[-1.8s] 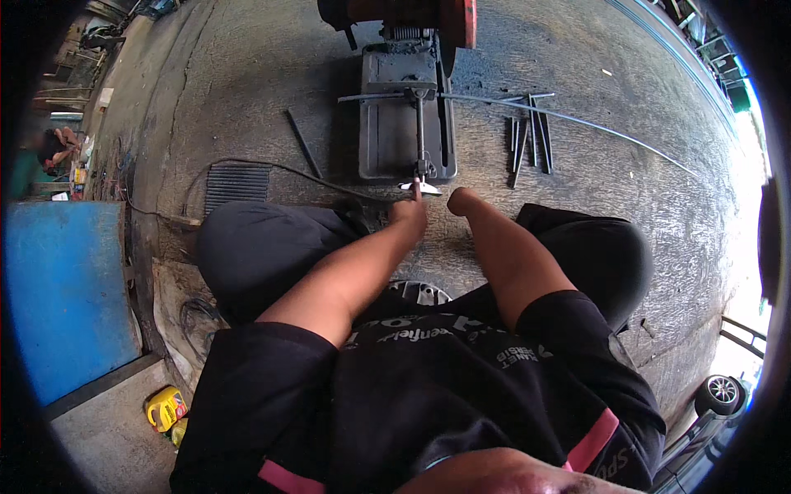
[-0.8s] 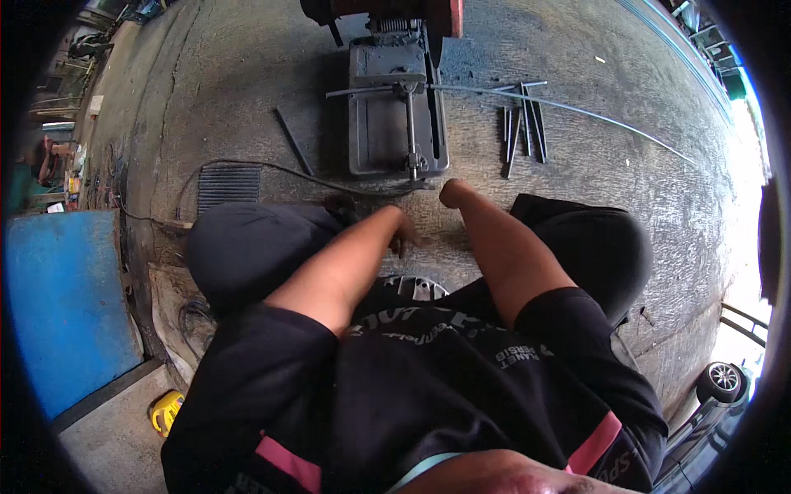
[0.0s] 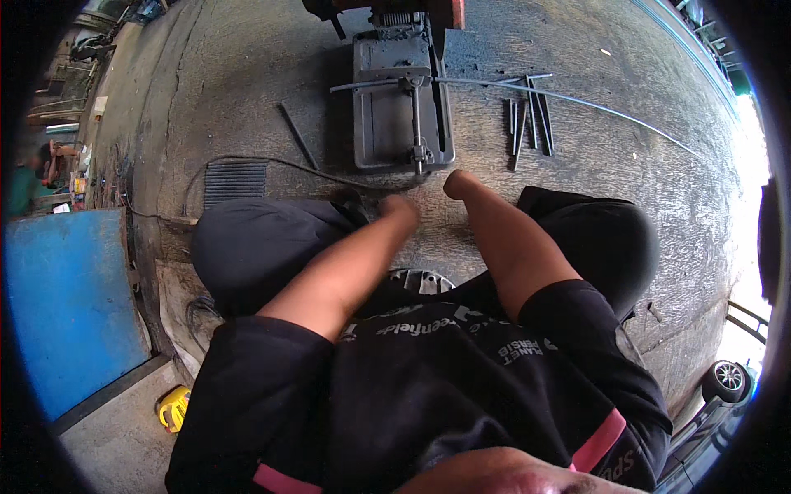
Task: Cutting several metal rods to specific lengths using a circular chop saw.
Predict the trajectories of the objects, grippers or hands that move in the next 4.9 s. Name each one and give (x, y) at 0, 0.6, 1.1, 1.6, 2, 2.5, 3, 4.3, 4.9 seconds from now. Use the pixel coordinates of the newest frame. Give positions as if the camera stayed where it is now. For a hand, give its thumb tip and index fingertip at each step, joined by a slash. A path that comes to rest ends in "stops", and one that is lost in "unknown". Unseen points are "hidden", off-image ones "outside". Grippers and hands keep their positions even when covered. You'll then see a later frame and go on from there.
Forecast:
short steel rod: (367, 84) (367, 84) (367, 84) (367, 84) (379, 79) (340, 82) (292, 17) (439, 0) (488, 101)
red circular chop saw: (408, 15) (408, 15) (408, 15) (408, 15) (408, 15) (408, 15) (408, 15) (408, 15) outside
left hand: (418, 217)/(417, 195) (423, 212)/(433, 184) (421, 230)/(410, 229) (358, 113)/(359, 125) (371, 90)/(374, 108) (310, 97)/(321, 107) (290, 6)/(297, 6) outside outside
right hand: (450, 188)/(451, 189) (451, 186)/(453, 186) (447, 205)/(449, 212) (381, 122)/(380, 128) (389, 91)/(385, 92) (361, 87)/(360, 97) (375, 33)/(363, 43) (444, 47)/(428, 43) (479, 95)/(470, 111)

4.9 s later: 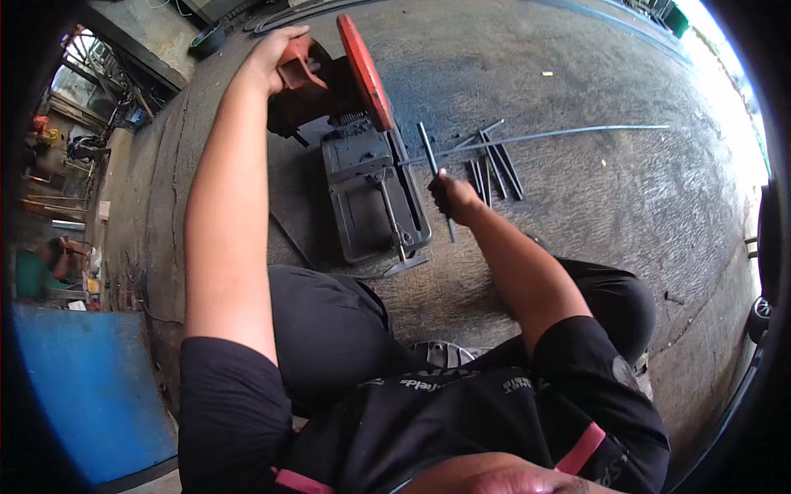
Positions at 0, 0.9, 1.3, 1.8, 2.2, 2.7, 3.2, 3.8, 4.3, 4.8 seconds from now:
short steel rod: (436, 180) (426, 200) (433, 200) (432, 201) (430, 203) (429, 199) (431, 200) (429, 197) (436, 198) (426, 213)
red circular chop saw: (331, 84) (349, 104) stops
left hand: (306, 26)/(317, 37) (302, 63)/(314, 68) stops
right hand: (438, 170)/(434, 188) (419, 193)/(420, 209) (425, 192)/(425, 207) (424, 192)/(427, 208) (423, 194)/(426, 209) (420, 192)/(421, 207) (420, 190)/(424, 207) (419, 193)/(420, 203) (429, 188)/(427, 201) (418, 199)/(417, 215)

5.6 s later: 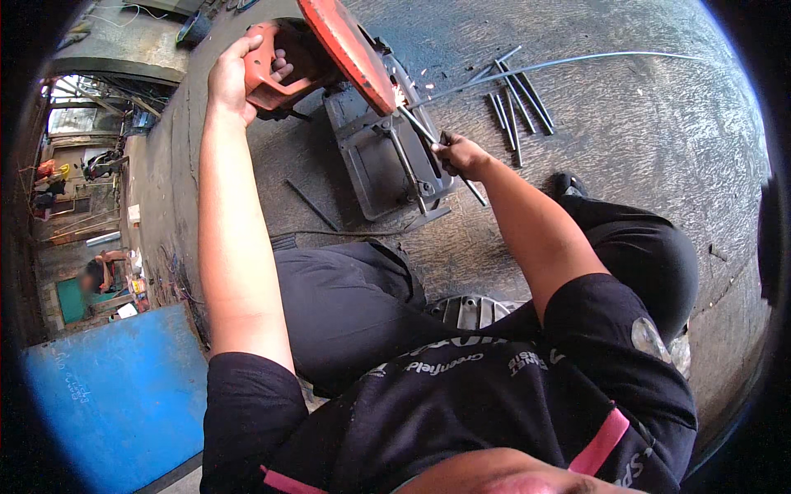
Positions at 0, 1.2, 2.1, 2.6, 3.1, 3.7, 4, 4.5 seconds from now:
short steel rod: (442, 152) (451, 85) (452, 87) (454, 87) (460, 91) (444, 100) stops
right hand: (430, 145)/(435, 151) (445, 83)/(448, 81) (445, 83)/(449, 82) (445, 84)/(449, 82) (458, 92)/(461, 93) (445, 88)/(443, 106) stops

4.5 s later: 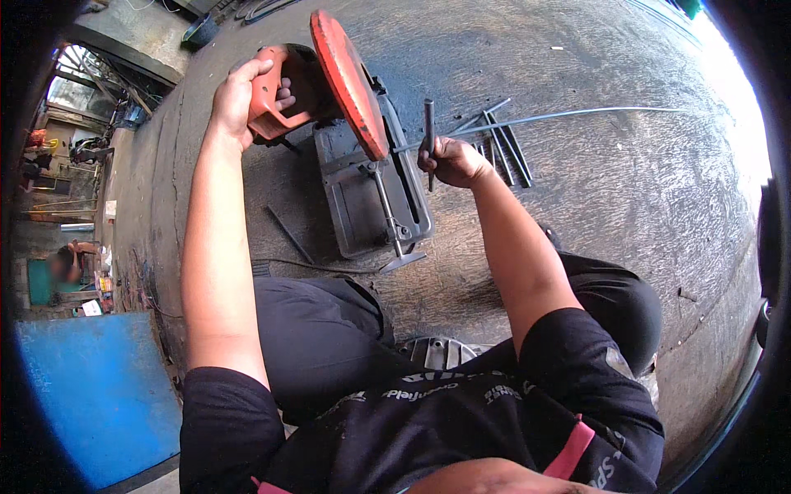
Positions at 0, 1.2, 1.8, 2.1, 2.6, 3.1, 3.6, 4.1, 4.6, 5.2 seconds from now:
short steel rod: (430, 146) (449, 134) (439, 127) (437, 128) (437, 129) (454, 150) (409, 208) (417, 196) (421, 186) (421, 185)
right hand: (434, 138)/(427, 154) (441, 134)/(446, 131) (432, 128)/(436, 125) (431, 127)/(436, 124) (432, 127)/(436, 126) (447, 145)/(447, 157) (407, 191)/(408, 209) (409, 185)/(409, 197) (415, 177)/(411, 185) (408, 185)/(413, 180)

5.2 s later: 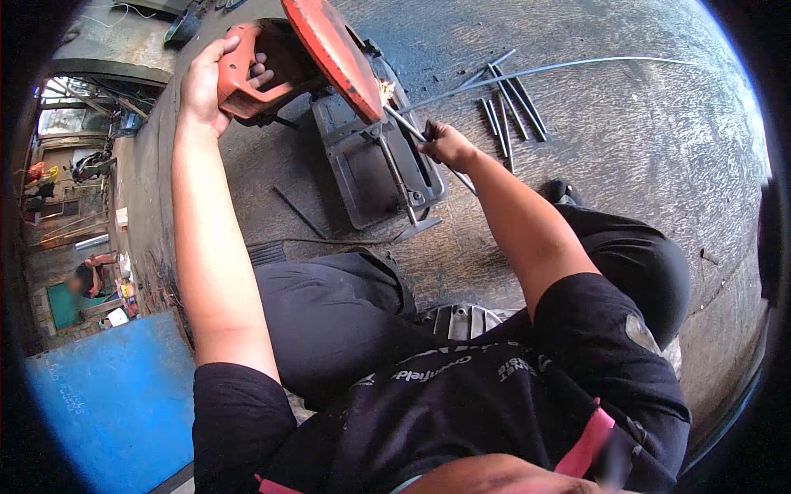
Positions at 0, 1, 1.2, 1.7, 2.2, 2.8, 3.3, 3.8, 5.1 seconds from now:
short steel rod: (430, 147) (431, 145) (428, 147) (428, 150) (431, 153) (424, 160) (433, 169) (430, 170) (437, 95)
right hand: (416, 148)/(421, 142) (417, 132)/(417, 137) (413, 139)/(417, 135) (413, 133)/(414, 143) (410, 138)/(416, 146) (411, 136)/(411, 150) (416, 141)/(412, 158) (415, 144)/(415, 159) (419, 102)/(425, 93)

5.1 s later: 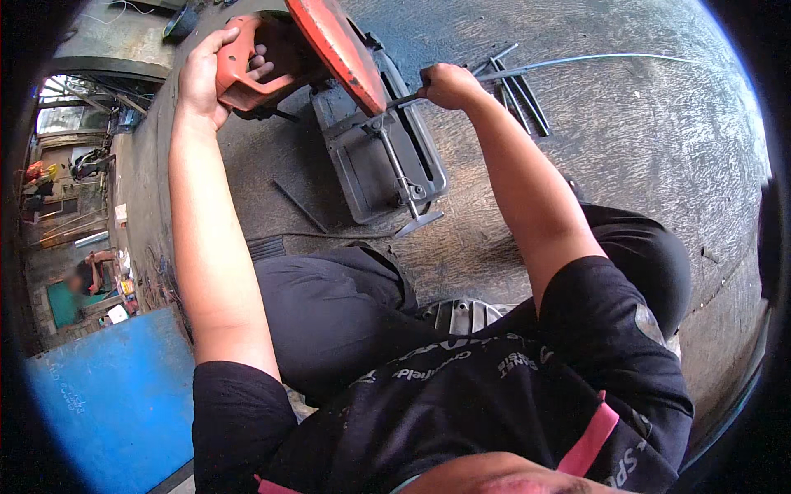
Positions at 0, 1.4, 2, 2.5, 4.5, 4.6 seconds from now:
short steel rod: (439, 88) (439, 83) outside (94, 155) (117, 123) (114, 125)
red circular chop saw: (307, 61) (304, 62) (119, 229) stops
left hand: (232, 31)/(250, 33) (234, 29)/(251, 33) (228, 15)/(193, 16) unknown
right hand: (420, 94)/(426, 85) (418, 89)/(428, 80) outside (117, 5)/(130, 101) (139, 76)/(93, 103) (135, 79)/(90, 106)

